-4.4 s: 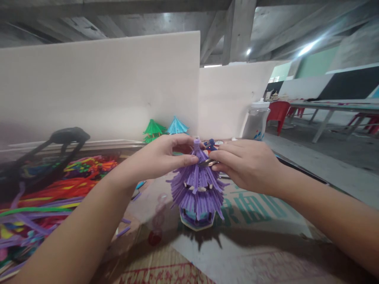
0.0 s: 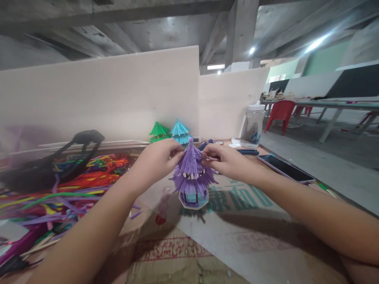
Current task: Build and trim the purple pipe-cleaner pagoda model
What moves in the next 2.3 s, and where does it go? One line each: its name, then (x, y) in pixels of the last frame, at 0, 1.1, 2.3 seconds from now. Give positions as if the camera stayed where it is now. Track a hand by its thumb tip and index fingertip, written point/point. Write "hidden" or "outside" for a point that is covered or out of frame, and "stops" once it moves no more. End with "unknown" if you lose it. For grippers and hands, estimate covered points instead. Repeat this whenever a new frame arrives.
purple pipe-cleaner pagoda: (193, 176) (190, 175) (185, 174)
left hand: (183, 153)/(181, 159) (192, 153)/(194, 150) (187, 144)/(184, 149)

